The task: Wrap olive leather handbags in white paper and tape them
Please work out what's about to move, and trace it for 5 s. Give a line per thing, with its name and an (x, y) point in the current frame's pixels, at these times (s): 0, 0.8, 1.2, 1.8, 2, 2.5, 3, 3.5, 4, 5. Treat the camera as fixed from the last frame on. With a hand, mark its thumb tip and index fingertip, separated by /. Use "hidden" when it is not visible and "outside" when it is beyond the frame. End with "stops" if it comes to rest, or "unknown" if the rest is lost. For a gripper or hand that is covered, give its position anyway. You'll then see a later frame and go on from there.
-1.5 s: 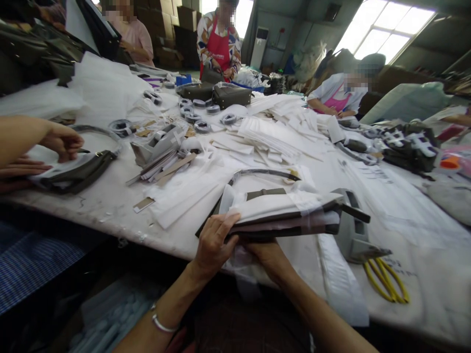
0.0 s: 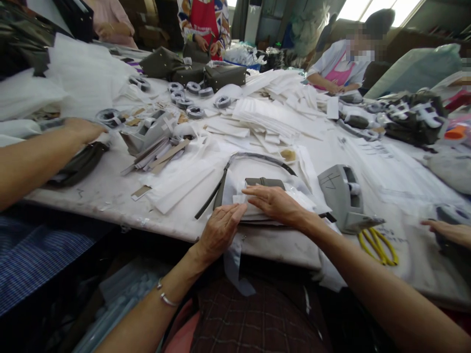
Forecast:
translucent white wrapping strip: (234, 265) (243, 271) (257, 265) (245, 262) (242, 262) (236, 264) (240, 267) (231, 270) (252, 278) (247, 217)
left hand: (236, 222)/(248, 207) (236, 222)/(247, 215) (240, 224)/(248, 216) (239, 223)/(246, 214) (238, 223)/(245, 212) (239, 223)/(246, 211) (239, 224)/(249, 215) (239, 224)/(248, 217) (239, 225)/(248, 218) (237, 224)/(247, 222)
right hand: (246, 199)/(237, 192) (243, 259)/(229, 251) (256, 261)/(249, 266) (246, 217)/(240, 214) (247, 213)/(242, 216) (249, 222)/(244, 225) (244, 204)/(237, 195) (247, 212)/(239, 201) (251, 250)/(240, 253) (261, 225)/(248, 227)

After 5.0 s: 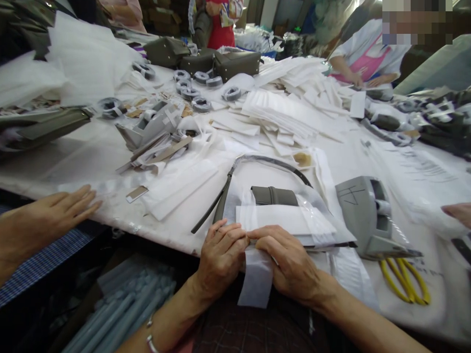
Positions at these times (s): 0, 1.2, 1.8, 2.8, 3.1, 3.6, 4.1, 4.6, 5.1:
translucent white wrapping strip: (256, 277) (247, 207) (243, 199) (246, 200) (247, 202) (250, 209) (249, 205) (249, 203) (246, 208)
piece of clear tape: hidden hidden hidden (398, 259) (269, 211) (241, 195) (244, 186) (241, 188) (238, 195)
left hand: (240, 243)/(252, 242) (248, 226)/(254, 219) (239, 223)/(251, 213) (241, 225)/(253, 217) (244, 226)/(254, 216) stops
right hand: (269, 250)/(253, 252) (250, 193)/(253, 188) unknown

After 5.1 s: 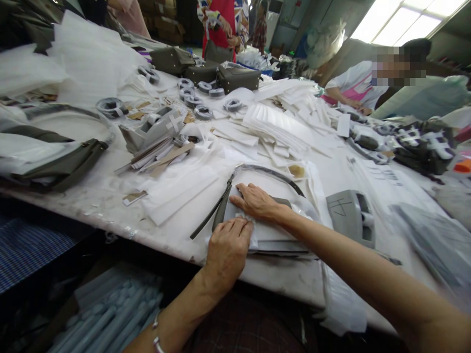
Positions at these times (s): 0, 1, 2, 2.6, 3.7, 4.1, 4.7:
olive handbag wrapped in white paper: (269, 228) (269, 224) (254, 210) (253, 212) (258, 230) (256, 219) (261, 221)
left hand: (248, 232)/(253, 223) (251, 231)/(255, 228) (231, 182)/(234, 185) (233, 182)/(234, 183) (235, 155)/(235, 157) (230, 136)/(226, 132) (217, 114)/(215, 109)
right hand: (231, 197)/(237, 192) (290, 220)/(291, 203) (253, 180)/(241, 170) (250, 178)/(241, 172) (252, 176)/(248, 175) stops

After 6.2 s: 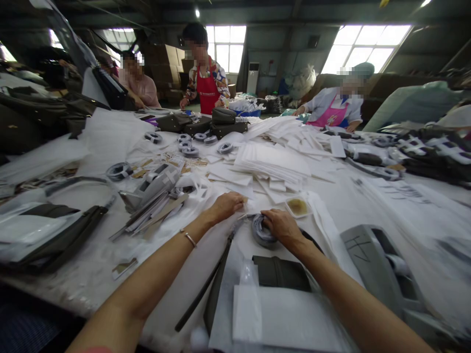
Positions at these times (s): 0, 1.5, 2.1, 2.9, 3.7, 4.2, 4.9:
olive handbag wrapped in white paper: (276, 299) (276, 299) (276, 299) (291, 311) (255, 227) (261, 250) (277, 309)
brown hang tag: hidden (228, 336) outside (271, 283) hidden hidden (250, 238)
right hand: (265, 219)/(261, 213) outside/(271, 352) outside (237, 240)/(241, 244) unknown

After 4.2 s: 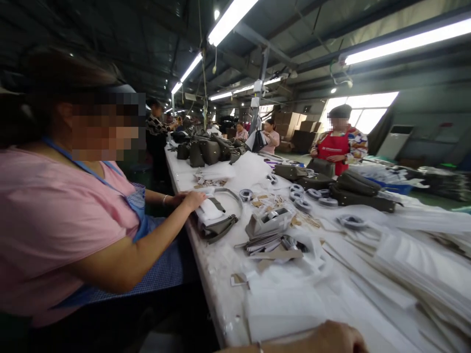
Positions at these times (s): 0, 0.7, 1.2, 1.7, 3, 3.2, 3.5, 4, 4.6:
brown hang tag: hidden outside outside outside hidden hidden hidden (326, 351) (326, 351)

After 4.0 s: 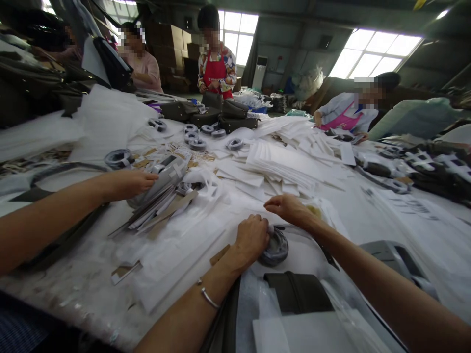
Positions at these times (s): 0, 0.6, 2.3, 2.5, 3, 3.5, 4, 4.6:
olive handbag wrapped in white paper: (302, 322) (294, 291) (281, 294) (298, 315) (304, 329) (304, 329) (310, 341) (306, 333)
small cardboard strip: hidden hidden (180, 192) (223, 179) (271, 233) (289, 236) (273, 250) (276, 239)
right hand: (266, 209)/(263, 209) (240, 209)/(237, 209) (197, 199)/(194, 201) (227, 199)/(228, 196) (278, 245)/(279, 242) (281, 246)/(281, 243) (281, 243)/(273, 245) (278, 233)/(269, 232)

